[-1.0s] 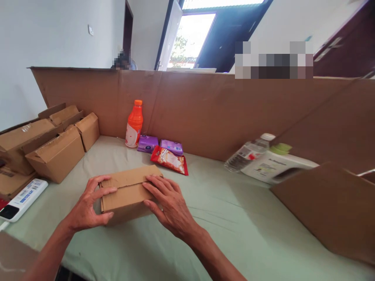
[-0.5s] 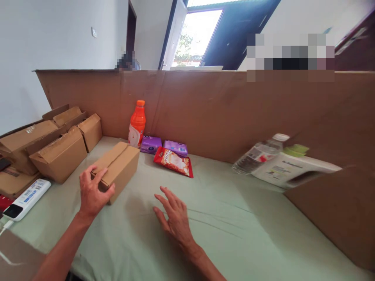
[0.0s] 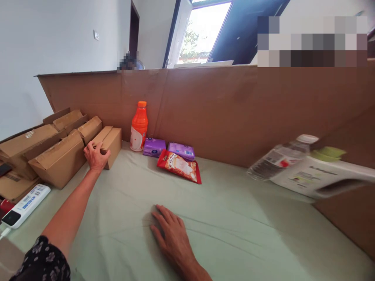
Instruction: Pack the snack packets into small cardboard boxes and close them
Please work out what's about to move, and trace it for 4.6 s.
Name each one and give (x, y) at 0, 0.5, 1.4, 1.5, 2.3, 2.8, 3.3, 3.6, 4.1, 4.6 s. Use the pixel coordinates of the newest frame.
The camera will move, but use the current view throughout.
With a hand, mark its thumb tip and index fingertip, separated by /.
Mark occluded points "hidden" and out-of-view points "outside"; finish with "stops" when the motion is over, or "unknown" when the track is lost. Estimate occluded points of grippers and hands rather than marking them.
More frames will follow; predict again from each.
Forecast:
small cardboard box: (107, 145) (106, 139) (104, 136) stops
taped cardboard box: (352, 219) (352, 219) (352, 219) (352, 219) (352, 219) outside (271, 246) (201, 240) (192, 229) (200, 243)
left hand: (107, 151)/(103, 144) (106, 143)/(102, 137) (133, 191)/(131, 181) (140, 202)/(140, 190) (165, 241)/(167, 218) (167, 246)/(167, 220) (154, 225)/(146, 189) (154, 252)/(146, 188) (149, 243)/(142, 186) (151, 246)/(145, 189)
right hand: (155, 224)/(151, 214) (157, 225)/(151, 216) (152, 219)/(151, 209) (168, 218)/(166, 206) outside outside (319, 263)/(298, 254) outside (303, 211)/(285, 206) (190, 168)/(186, 160)

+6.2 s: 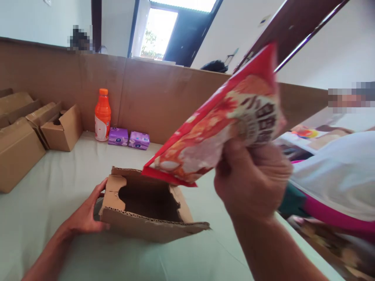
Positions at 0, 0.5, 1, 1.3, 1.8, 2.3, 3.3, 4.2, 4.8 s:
taped cardboard box: (146, 208) (148, 209) (154, 212) (154, 213) (157, 213) (159, 216) (156, 219) (157, 217) (160, 214)
red snack packet: (217, 125) (180, 181) (141, 189) (141, 194) (142, 194) (144, 197) (134, 206) (150, 216) (150, 216)
left hand: (112, 227)/(109, 177) (112, 227)/(110, 178) (111, 230)/(110, 180) (111, 233)/(111, 181) (113, 235)/(112, 183) (114, 236)/(114, 183) (116, 238)/(117, 185) (116, 238)/(117, 185) (118, 232)/(117, 182)
right hand: (232, 133)/(227, 141) (187, 188)/(183, 196) (171, 200)/(173, 210) (170, 205)/(177, 212) (167, 203)/(171, 213) (167, 207)/(169, 214) (152, 210)/(154, 222) (183, 206)/(172, 210) (208, 224)/(192, 214)

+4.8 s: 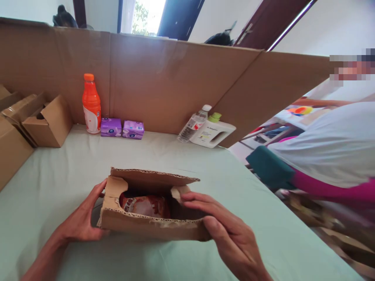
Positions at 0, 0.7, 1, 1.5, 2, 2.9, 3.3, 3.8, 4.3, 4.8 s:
taped cardboard box: (154, 208) (154, 207) (154, 212) (149, 207) (148, 206) (148, 206) (149, 207) (151, 209) (111, 202) (22, 165)
left hand: (112, 229)/(109, 178) (113, 229)/(110, 179) (113, 233)/(109, 178) (114, 231)/(109, 176) (112, 232)/(108, 178) (112, 230)/(107, 179) (112, 234)/(108, 178) (120, 235)/(118, 189) (78, 238)/(76, 203) (20, 178)/outside
right hand: (203, 214)/(187, 205) (195, 222)/(190, 213) (210, 244)/(202, 245) (202, 245)/(198, 242) (183, 209)/(181, 196) (179, 208)/(170, 194) (173, 203)/(168, 184) (177, 202)/(173, 181) (132, 184)/(135, 166) (69, 187)/(69, 177)

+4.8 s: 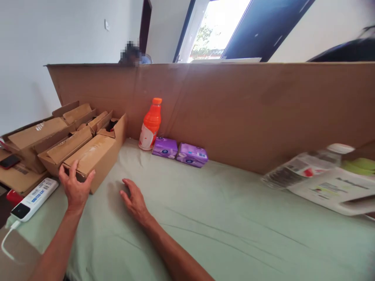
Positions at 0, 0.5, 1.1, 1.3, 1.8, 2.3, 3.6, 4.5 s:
left hand: (92, 171)/(77, 161) (100, 199)/(83, 182) (100, 197)/(86, 181) (100, 196)/(86, 180) (99, 195)/(86, 180) (99, 195)/(86, 179) (98, 198)/(86, 186) (107, 179)/(100, 161)
right hand: (121, 191)/(122, 181) (124, 192)/(121, 182) (118, 203)/(115, 193) (114, 221)/(111, 208) (115, 231)/(112, 217) (115, 231)/(113, 218) (126, 237)/(118, 226) (126, 237)/(116, 226)

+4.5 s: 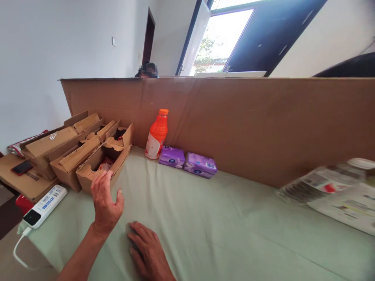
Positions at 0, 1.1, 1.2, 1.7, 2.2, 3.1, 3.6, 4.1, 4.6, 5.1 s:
taped cardboard box: (104, 165) (107, 170) (107, 170) (99, 166) (95, 167) stops
red snack packet: (105, 166) hidden hidden (136, 127) (179, 165) stops
red snack packet: hidden (116, 139) (116, 139) hidden hidden hidden hidden (121, 133) (133, 126) (150, 207)
left hand: (118, 188)/(112, 171) (109, 193)/(112, 184) (108, 193)/(111, 184) (110, 190)/(102, 177) (129, 201)/(135, 199) (123, 204)/(129, 198) (126, 207)/(130, 200) (125, 207)/(129, 201) (130, 203)/(131, 193) (128, 204)/(140, 193)

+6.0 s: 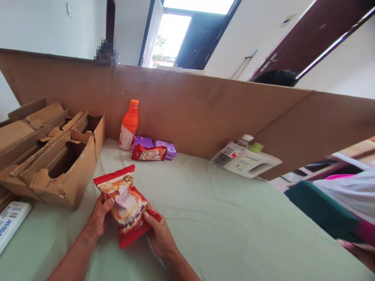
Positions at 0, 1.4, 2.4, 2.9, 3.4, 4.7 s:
red snack packet: (127, 205) (162, 166) stops
clear and red rice cracker packet: hidden hidden hidden hidden (68, 130) (156, 133)
small worn cardboard box: (67, 125) (67, 125) (62, 134) (69, 137) stops
left hand: (115, 198)/(118, 190) (123, 200)/(122, 197) (110, 181)/(106, 174) unknown
right hand: (143, 213)/(138, 205) (179, 195)/(178, 189) (74, 127)/(71, 129) (62, 135)/(64, 131) (68, 124)/(69, 125) (167, 119)/(169, 121)

